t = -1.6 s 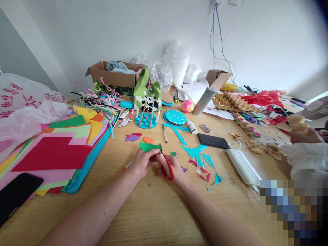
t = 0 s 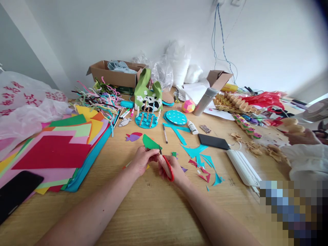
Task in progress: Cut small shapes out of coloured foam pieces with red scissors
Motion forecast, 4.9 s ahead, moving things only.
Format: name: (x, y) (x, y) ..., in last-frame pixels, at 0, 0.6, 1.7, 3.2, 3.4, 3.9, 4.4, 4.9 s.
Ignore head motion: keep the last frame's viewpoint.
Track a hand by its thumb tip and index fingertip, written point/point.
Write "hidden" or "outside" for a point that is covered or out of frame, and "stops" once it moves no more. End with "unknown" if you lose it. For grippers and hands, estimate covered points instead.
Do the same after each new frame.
small green foam piece: (151, 143) (153, 141) (155, 141) (156, 140) stops

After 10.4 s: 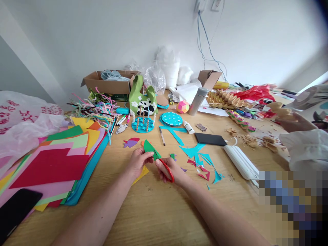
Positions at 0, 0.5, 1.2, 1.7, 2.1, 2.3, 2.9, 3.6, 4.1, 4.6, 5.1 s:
left hand: (155, 153)/(153, 154) (155, 154)/(153, 155) (155, 153)/(153, 154) (155, 154)/(153, 154) (155, 154)/(153, 155) (155, 152)/(153, 155) (151, 148)/(147, 148) (156, 152)/(153, 152) stops
right hand: (153, 160)/(160, 175) (153, 160)/(160, 175) (153, 161)/(160, 175) (152, 161)/(160, 175) (153, 162)/(161, 175) (152, 162)/(161, 175) (155, 158)/(159, 173) (156, 157)/(159, 174) (155, 157)/(159, 173) (159, 156)/(159, 175) (157, 161)/(159, 174)

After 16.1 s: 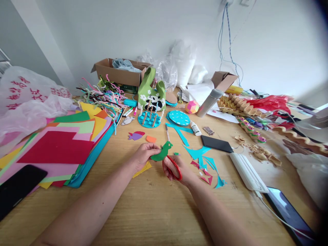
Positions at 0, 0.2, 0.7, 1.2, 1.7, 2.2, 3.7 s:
right hand: (163, 157)/(166, 171) (162, 157)/(166, 171) (158, 162)/(165, 171) stops

